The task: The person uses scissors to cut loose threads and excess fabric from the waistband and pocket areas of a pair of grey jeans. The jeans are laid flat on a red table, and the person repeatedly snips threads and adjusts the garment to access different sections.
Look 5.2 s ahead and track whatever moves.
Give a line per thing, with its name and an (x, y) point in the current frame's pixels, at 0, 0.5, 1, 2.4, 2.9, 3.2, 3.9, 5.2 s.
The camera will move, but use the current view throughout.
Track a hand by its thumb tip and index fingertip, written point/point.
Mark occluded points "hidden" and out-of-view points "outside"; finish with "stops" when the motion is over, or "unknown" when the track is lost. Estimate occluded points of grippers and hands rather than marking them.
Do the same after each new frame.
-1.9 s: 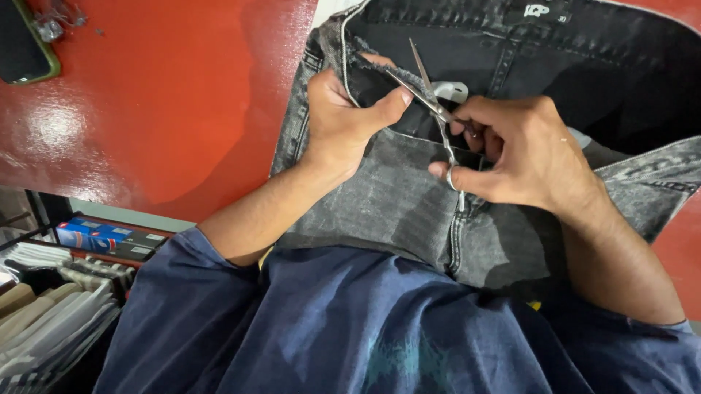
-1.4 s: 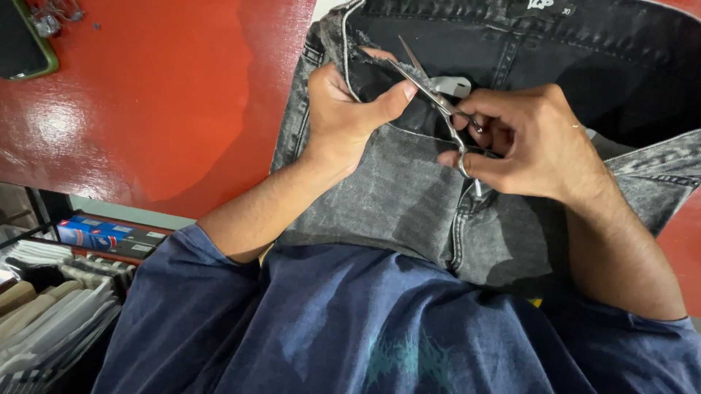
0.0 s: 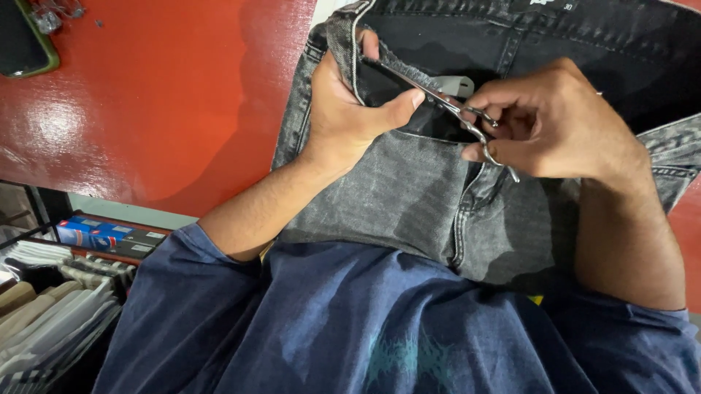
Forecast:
silver scissors: (447, 101) (448, 103) (465, 104) (461, 108) (456, 109) (458, 106) (455, 110) (441, 109)
left hand: (418, 95)/(377, 62) (422, 100)/(378, 63) (417, 87)/(375, 114) (426, 95)/(380, 123) (428, 97)/(367, 125) (414, 85)/(368, 114) (421, 96)/(365, 123) (418, 97)/(381, 124)
right hand: (460, 157)/(468, 131) (458, 156)/(464, 131) (469, 163)/(468, 139) (471, 162)/(470, 142) (465, 165)/(465, 143) (465, 159)/(466, 140) (464, 164)/(464, 144) (451, 168)/(456, 146)

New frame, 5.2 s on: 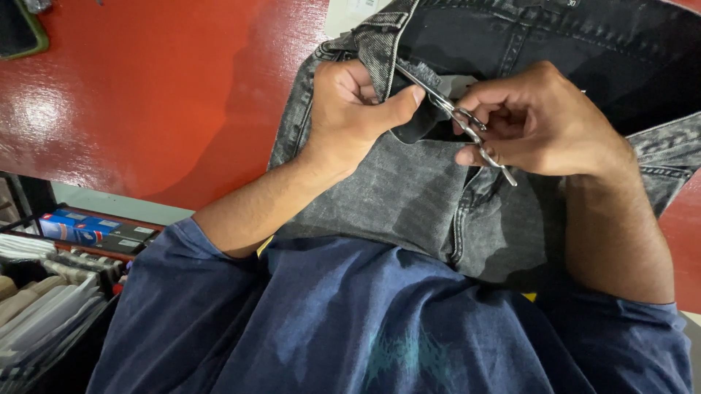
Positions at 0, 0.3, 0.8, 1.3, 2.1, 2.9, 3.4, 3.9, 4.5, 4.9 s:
silver scissors: (445, 104) (444, 105) (442, 104) (440, 101) (445, 103) (467, 90) (443, 31) (432, 36) (404, 56) (397, 67)
left hand: (424, 91)/(385, 117) (425, 93)/(372, 120) (425, 95)/(374, 118) (397, 78)/(347, 107) (391, 81)/(342, 106) (344, 21)/outside (357, 45)/outside (353, 42)/(309, 2) (331, 61)/(349, 43) (362, 60)/(356, 56)
right hand: (454, 163)/(459, 141) (450, 163)/(459, 141) (447, 159)/(455, 138) (440, 151)/(459, 132) (447, 155)/(477, 144) (453, 148)/(476, 130) (412, 72)/(442, 37) (408, 51)/(438, 43) (402, 95)/(421, 83) (411, 107)/(425, 94)

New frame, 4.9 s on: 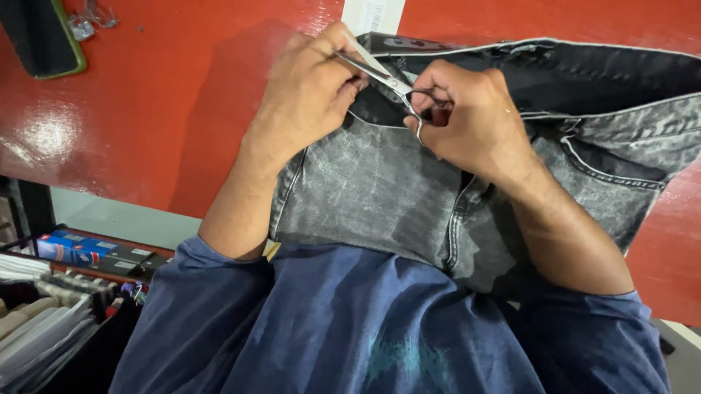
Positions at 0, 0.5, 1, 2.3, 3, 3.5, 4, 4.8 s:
silver scissors: (399, 86) (440, 100) (432, 100) (429, 64) (458, 76) (462, 78) (528, 124) (471, 75)
grey jeans: (471, 162) (478, 160) (479, 159) (484, 151) (481, 150) (482, 157) (452, 201) (420, 174)
left hand: (367, 81)/(362, 78) (364, 69)/(363, 69) (371, 69)/(371, 73) (395, 75)/(398, 90) (398, 63)/(411, 68) (391, 63)/(380, 93) (460, 137)/(454, 141) (393, 102)/(398, 97)
right hand: (410, 121)/(423, 109) (504, 125)/(458, 104) (487, 121)/(453, 100) (422, 112)/(450, 76) (439, 111)/(465, 102) (439, 112)/(468, 108) (484, 147)/(511, 148) (437, 116)/(462, 99)

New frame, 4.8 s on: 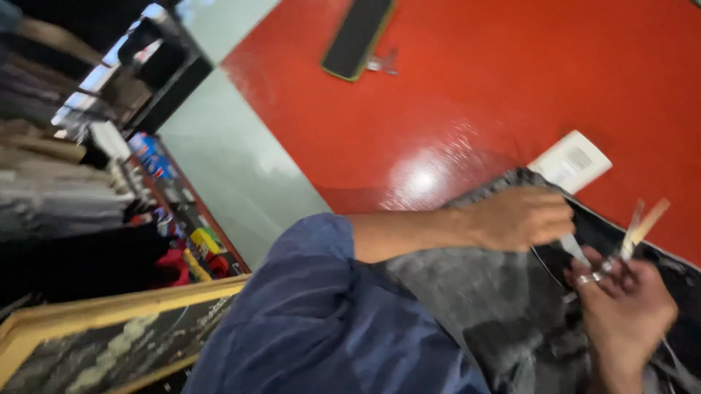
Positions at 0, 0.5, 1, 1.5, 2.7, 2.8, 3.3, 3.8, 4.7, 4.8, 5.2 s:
silver scissors: (624, 252) (639, 232) (651, 253) (638, 247) (634, 252) (636, 251) (632, 254) (622, 260) (608, 260) (589, 261) (694, 273)
grey jeans: (537, 295) (628, 323) (636, 334) (625, 330) (633, 336) (636, 336) (618, 329) (631, 333) (617, 321) (619, 321) (624, 324)
left hand: (561, 230)/(562, 229) (586, 199)/(595, 203) (568, 159)/(582, 154) (560, 204)/(575, 207) (584, 246)/(569, 238) (589, 252)/(565, 246) (564, 244)/(576, 236) (596, 231)/(591, 232) (532, 220)/(587, 198) (543, 218)/(582, 207) (611, 210)/(605, 206)
right hand: (574, 262)/(605, 264) (596, 250)/(623, 254) (608, 265)/(636, 276) (599, 265)/(628, 275) (596, 270)/(628, 277) (598, 268)/(629, 278) (595, 265)/(622, 280) (590, 277)/(618, 293) (569, 277)/(618, 272) (563, 279)/(610, 271) (643, 256)/(685, 279)

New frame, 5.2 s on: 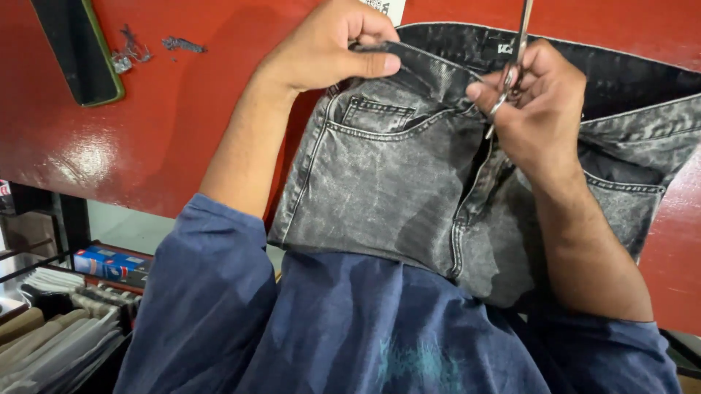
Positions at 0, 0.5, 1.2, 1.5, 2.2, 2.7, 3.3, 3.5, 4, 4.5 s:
silver scissors: (513, 72) (517, 61) (554, 60) (522, 69) (463, 77) (457, 80) (451, 86) (449, 84) (436, 79) (442, 25)
grey jeans: (482, 164) (485, 162) (490, 159) (480, 157) (479, 160) (476, 159) (470, 158) stops
left hand: (402, 67)/(396, 65) (402, 34)/(404, 26) (352, 12)/(341, 12) (352, 34)/(351, 35) (346, 42)/(344, 47) (338, 40)/(333, 31) (354, 36)/(353, 45) (348, 33)/(344, 44) (359, 44)/(356, 35) (340, 31)/(337, 40)
right hand: (469, 84)/(507, 84) (473, 73)/(517, 70) (521, 43)/(549, 36) (466, 83)/(506, 35) (423, 112)/(436, 86) (420, 111)/(434, 86) (417, 114)/(429, 93) (418, 114)/(428, 92) (436, 92)/(443, 86) (447, 64)/(456, 38)

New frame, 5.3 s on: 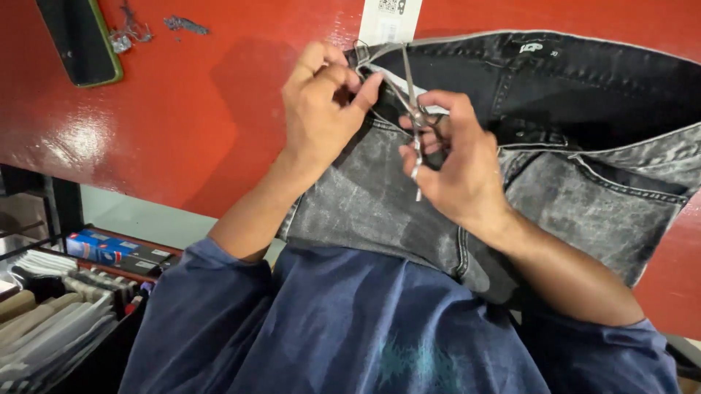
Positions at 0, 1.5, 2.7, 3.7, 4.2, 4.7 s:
silver scissors: (416, 115) (449, 67) (453, 183) (452, 171) (460, 168) (479, 174)
grey jeans: (482, 164) (489, 169) (500, 166) stops
left hand: (375, 74)/(353, 85) (376, 127)/(365, 142) (424, 154)/(409, 170) (427, 155)/(410, 171) (419, 150)/(419, 155) (419, 147)/(422, 146)
right hand: (405, 150)/(421, 102) (425, 77)/(442, 63) (436, 190)/(467, 204) (448, 177)/(473, 192) (473, 180)/(476, 194) (437, 200)/(482, 203)

